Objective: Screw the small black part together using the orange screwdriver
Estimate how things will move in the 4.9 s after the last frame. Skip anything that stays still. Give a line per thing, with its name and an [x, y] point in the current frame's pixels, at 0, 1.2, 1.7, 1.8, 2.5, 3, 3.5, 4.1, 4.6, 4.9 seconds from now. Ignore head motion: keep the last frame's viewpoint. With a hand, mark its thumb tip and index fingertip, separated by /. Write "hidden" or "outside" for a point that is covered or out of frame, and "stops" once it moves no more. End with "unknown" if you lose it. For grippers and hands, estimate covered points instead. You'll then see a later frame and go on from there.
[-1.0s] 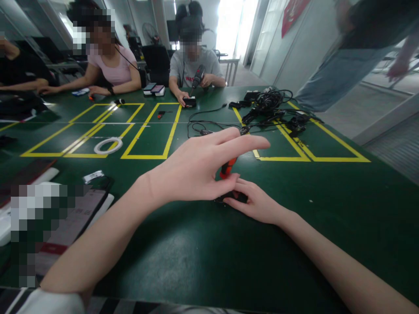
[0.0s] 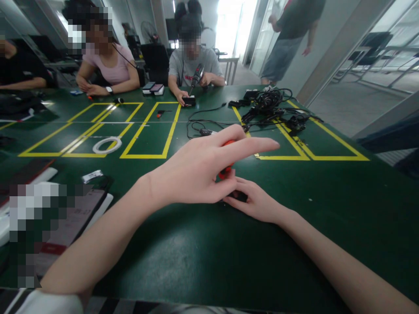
orange and black screwdriver: [223, 174] [224, 176] [228, 173] [229, 168] [226, 176] [222, 175] [219, 172] [225, 173] [223, 169] [222, 170]
left hand: [229, 170]/[276, 149] [232, 167]/[277, 152] [266, 181]/[262, 184] [268, 167]/[252, 190] [251, 143]/[250, 164] [254, 155]/[240, 154] [245, 129]/[228, 154] [247, 149]/[237, 153] [240, 128]/[242, 144] [246, 138]/[241, 152]

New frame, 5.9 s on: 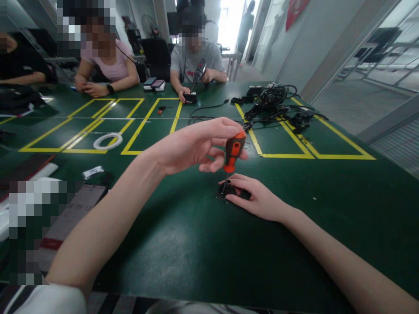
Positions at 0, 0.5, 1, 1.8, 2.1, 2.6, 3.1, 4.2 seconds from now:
left hand: [246, 132]/[249, 139] [245, 128]/[248, 148] [248, 127]/[248, 149] [257, 136]/[245, 150] [256, 138]/[248, 146] [246, 134]/[247, 147] [256, 158]/[244, 154] [240, 163]/[245, 155]

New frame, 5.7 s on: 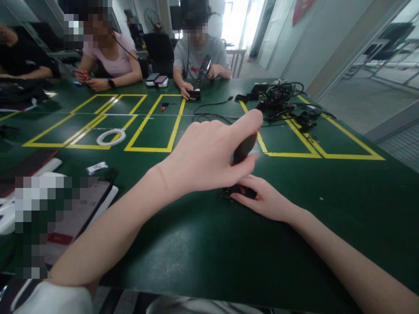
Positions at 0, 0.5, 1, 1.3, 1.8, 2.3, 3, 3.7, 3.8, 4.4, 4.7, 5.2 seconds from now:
orange and black screwdriver: [238, 160] [240, 164] [238, 166] [238, 167] [237, 166] [237, 164] [230, 167] [231, 170] [231, 169] [233, 163] [233, 169] [233, 171]
left hand: [245, 154]/[251, 139] [249, 158]/[256, 142] [242, 161]/[262, 143] [243, 163]/[265, 144] [242, 163]/[266, 145] [245, 161]/[266, 152] [256, 134]/[259, 149] [262, 140]/[265, 140] [260, 132]/[262, 146] [258, 121]/[257, 139] [260, 135]/[268, 123] [260, 137]/[267, 132]

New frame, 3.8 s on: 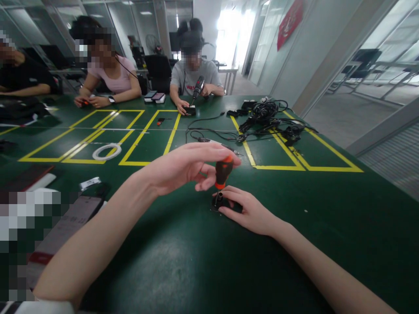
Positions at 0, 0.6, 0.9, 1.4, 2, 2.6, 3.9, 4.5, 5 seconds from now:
orange and black screwdriver: [221, 183] [222, 178] [222, 184] [221, 186] [221, 186] [223, 186] [220, 187] [213, 182] [168, 243]
left hand: [234, 156]/[239, 166] [232, 147]/[234, 160] [235, 158]/[244, 146] [235, 160]/[244, 153] [234, 166]/[245, 158] [237, 161]/[250, 164] [242, 168]/[232, 167] [244, 148]/[230, 160] [246, 156]/[226, 172]

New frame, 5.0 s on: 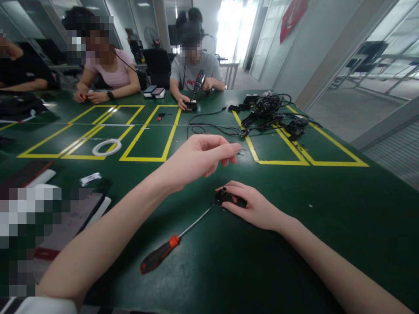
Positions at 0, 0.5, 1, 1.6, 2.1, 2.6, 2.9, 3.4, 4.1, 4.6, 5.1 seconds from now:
orange and black screwdriver: [174, 242] [174, 242] [168, 236] [179, 245] [205, 170] [218, 166] [222, 171] [222, 170] [229, 175] [222, 173] [222, 175]
left hand: [252, 148]/[230, 165] [246, 168]/[229, 177] [207, 190]/[200, 187] [194, 200]/[211, 190] [231, 169]/[227, 155] [245, 170]/[248, 145] [248, 176]/[251, 155] [247, 174]/[250, 154] [246, 167]/[250, 151] [235, 168]/[258, 151] [232, 168]/[254, 154]
right hand: [222, 203]/[217, 199] [230, 197]/[225, 184] [198, 236]/[186, 224] [209, 234]/[203, 242] [240, 197]/[230, 191] [224, 202]/[216, 194] [224, 201]/[219, 196] [224, 201]/[219, 196] [225, 201]/[224, 201] stops

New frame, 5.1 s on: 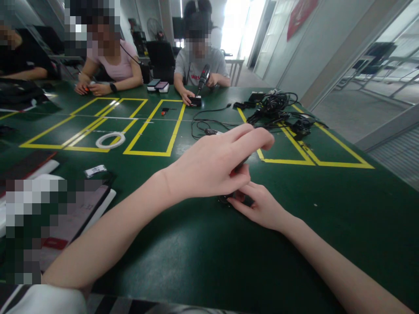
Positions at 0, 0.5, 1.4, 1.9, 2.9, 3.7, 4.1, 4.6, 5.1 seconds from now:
left hand: [242, 163]/[266, 150] [255, 169]/[266, 150] [249, 174]/[275, 149] [247, 170]/[267, 140] [241, 172]/[267, 145] [245, 173]/[254, 152] [240, 173]/[246, 160] [242, 172]/[246, 161] [236, 172]/[248, 159]

